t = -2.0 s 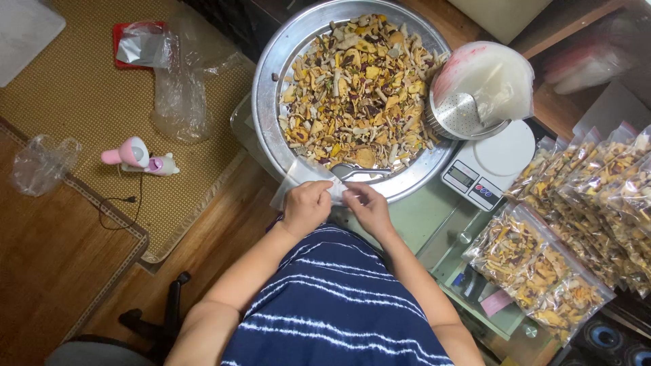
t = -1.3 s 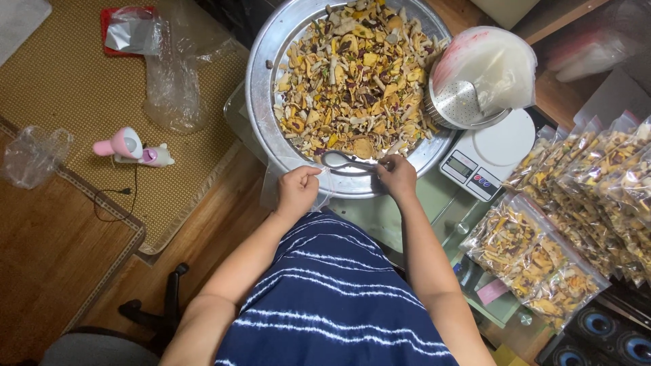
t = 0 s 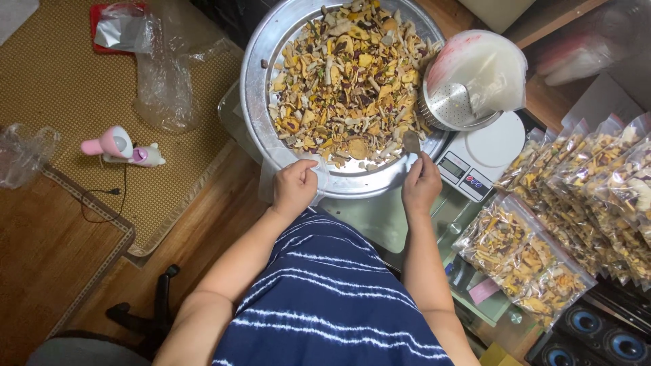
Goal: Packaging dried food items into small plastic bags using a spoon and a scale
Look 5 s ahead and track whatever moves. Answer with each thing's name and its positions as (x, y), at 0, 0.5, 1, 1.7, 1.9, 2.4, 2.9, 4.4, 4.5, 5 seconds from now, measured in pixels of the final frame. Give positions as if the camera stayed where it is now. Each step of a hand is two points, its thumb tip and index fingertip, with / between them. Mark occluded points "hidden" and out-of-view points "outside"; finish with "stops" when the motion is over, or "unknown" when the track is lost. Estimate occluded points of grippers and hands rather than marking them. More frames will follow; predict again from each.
small clear zip bag: (293, 171) (294, 174) (294, 176) (312, 178) (312, 181) (305, 175) (294, 172) (320, 172) (308, 171) (269, 165)
metal spoon: (414, 146) (411, 147) (378, 157) (372, 163) (355, 170) (396, 162) (381, 167) (357, 160) (377, 149) (391, 155)
left hand: (308, 172)/(316, 166) (312, 174)/(320, 168) (314, 175)/(321, 168) (322, 171)/(329, 162) (323, 171)/(328, 161) (306, 167)/(310, 155) (289, 165)/(293, 153) (308, 165)/(313, 152) (296, 159)/(300, 146) (250, 158)/(256, 144)
right hand: (420, 160)/(420, 153) (420, 164)/(420, 156) (396, 165)/(392, 160) (405, 171)/(399, 164) (379, 182)/(372, 174) (413, 174)/(409, 166) (398, 173)/(394, 169) (385, 179)/(377, 169) (412, 170)/(405, 159) (408, 168)/(406, 160)

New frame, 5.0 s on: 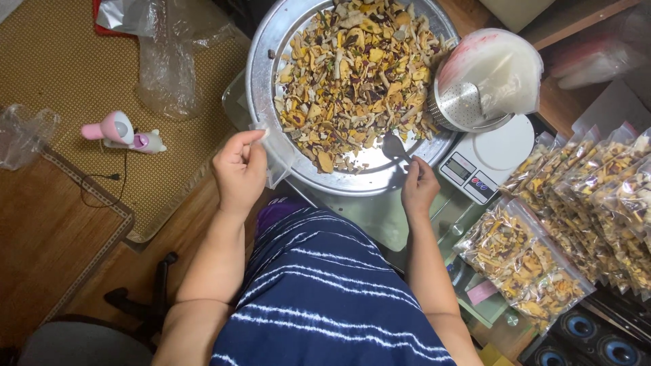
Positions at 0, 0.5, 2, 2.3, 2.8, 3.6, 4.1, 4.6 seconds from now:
small clear zip bag: (276, 156) (305, 163) (317, 158) (317, 157) (316, 158) (331, 163) stops
metal spoon: (398, 150) (366, 154) (428, 148) (424, 141) (387, 143) (392, 153) (352, 159) (397, 148)
left hand: (257, 147)/(264, 133) (292, 156)/(299, 146) (304, 150)/(310, 138) (304, 150)/(309, 138) (305, 151)/(310, 140) (322, 152)/(327, 142) (325, 157)/(329, 145) (314, 154)/(320, 141)
right hand: (415, 165)/(413, 157) (388, 156)/(383, 152) (454, 160)/(451, 154) (444, 150)/(441, 147) (407, 146)/(403, 142) (429, 160)/(422, 154) (374, 174)/(366, 167) (434, 167)/(427, 157)

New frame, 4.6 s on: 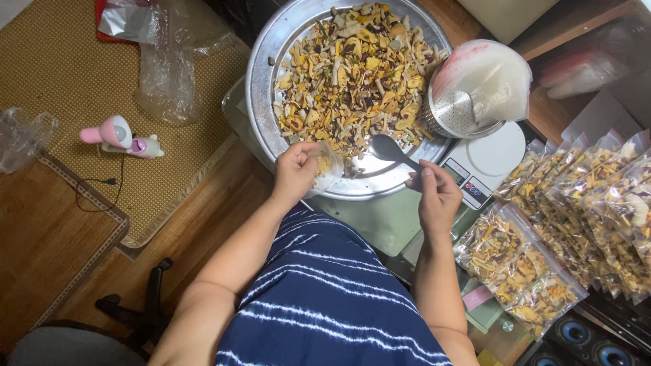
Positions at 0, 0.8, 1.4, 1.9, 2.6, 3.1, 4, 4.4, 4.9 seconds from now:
small clear zip bag: (324, 167) (281, 156) (285, 161) (306, 161) (332, 165) (317, 162) (309, 162) (314, 161) (320, 164)
metal spoon: (394, 153) (329, 189) (357, 163) (382, 148) (360, 157) (376, 168) (368, 147) (372, 142) (375, 149)
left hand: (313, 159)/(318, 147) (268, 144)/(267, 131) (272, 149)/(273, 136) (296, 149)/(299, 138) (328, 152)/(333, 140) (306, 152)/(311, 140) (297, 154)/(300, 141) (301, 154)/(303, 141) (314, 152)/(317, 140)
right hand: (429, 171)/(423, 162) (358, 181)/(354, 182) (378, 160)/(370, 160) (409, 147)/(401, 145) (379, 152)/(370, 151) (411, 155)/(403, 159) (397, 146)/(389, 144) (407, 142)/(399, 140) (412, 145)/(401, 142)

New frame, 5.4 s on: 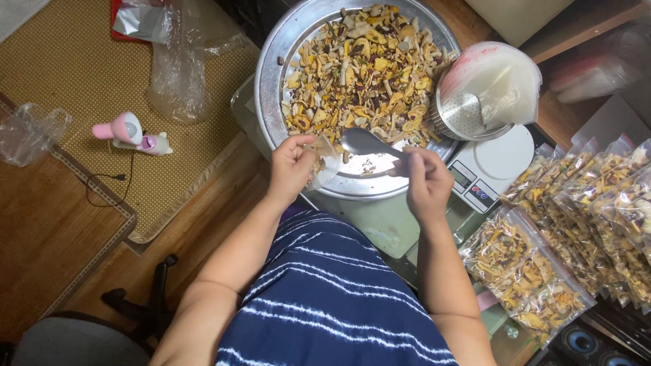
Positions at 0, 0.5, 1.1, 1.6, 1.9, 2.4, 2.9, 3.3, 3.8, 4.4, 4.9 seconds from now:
small clear zip bag: (321, 163) (306, 162) (309, 164) (320, 163) (326, 165) (316, 163) (278, 157) (279, 155) (285, 158) (318, 161) (321, 161)
metal spoon: (370, 144) (346, 175) (366, 151) (393, 144) (386, 155) (354, 150) (379, 169) (368, 171) (372, 141) (386, 142) (362, 148)
left hand: (311, 152)/(314, 139) (296, 153)/(299, 144) (298, 155)/(300, 145) (310, 157)/(313, 144) (319, 155)/(323, 143) (308, 152)/(311, 138) (248, 141)/(251, 131) (247, 141)/(248, 129) (257, 142)/(259, 130) (314, 151)/(317, 137) (317, 152)/(321, 141)
right hand: (417, 156)/(406, 150) (374, 163)/(372, 164) (392, 146)/(385, 144) (419, 139)/(412, 139) (416, 143)/(407, 143) (393, 155)/(384, 151) (412, 158)/(406, 162) (402, 159)/(399, 162) (406, 140)/(400, 141) (435, 139)/(425, 138) (397, 165)/(389, 159)

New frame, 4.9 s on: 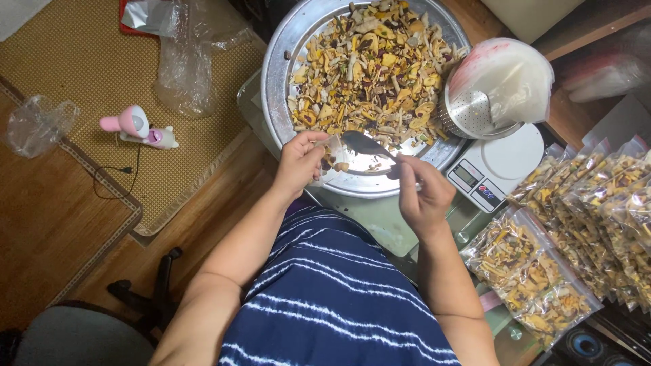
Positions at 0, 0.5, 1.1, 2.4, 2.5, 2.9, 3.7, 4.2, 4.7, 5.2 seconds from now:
small clear zip bag: (325, 159) (294, 147) (330, 180) (360, 190) (362, 192) (362, 199) (380, 208) (382, 212) (375, 206) (499, 158)
metal spoon: (368, 145) (385, 158) (359, 169) (369, 159) stops
left hand: (322, 149)/(326, 138) (283, 136)/(285, 124) (332, 165)/(340, 154) (352, 172)/(359, 172) (358, 180)/(364, 181) (361, 191)/(366, 191) (376, 202)/(380, 194) (380, 209)/(381, 199) (371, 203)/(372, 195) (356, 179)/(358, 160)
right hand: (402, 164)/(394, 157) (421, 161)/(414, 160) (380, 185)/(380, 180) (399, 188)/(402, 189) (386, 195)/(399, 180) (379, 198)/(391, 196) (387, 207)/(392, 200) (389, 209)/(393, 206) (385, 214)/(385, 209) (510, 166)/(511, 168)

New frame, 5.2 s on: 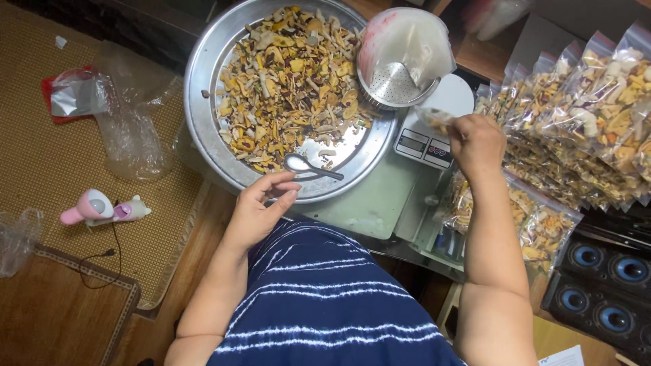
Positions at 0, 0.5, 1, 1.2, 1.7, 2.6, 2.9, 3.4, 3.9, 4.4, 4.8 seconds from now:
small clear zip bag: (437, 120) (439, 117) (437, 111) (438, 110) (436, 113) (311, 180) (306, 175) (305, 182) stops
left hand: (297, 194)/(295, 175) (302, 191)/(301, 174) (296, 189)/(295, 173) (296, 189)/(294, 173) (294, 190)/(293, 175) (313, 191)/(313, 182) (317, 200)/(315, 186) (308, 186)/(302, 179) (302, 182)/(301, 177) (307, 196)/(307, 183) (299, 182)/(305, 179)
right hand: (450, 125)/(452, 126) (450, 141)/(452, 138) (438, 133)/(438, 129) (426, 141)/(437, 127) (417, 159)/(431, 134) (341, 166)/(332, 162) (321, 194)/(322, 177) (325, 198)/(321, 193) (327, 196)/(325, 193) stops

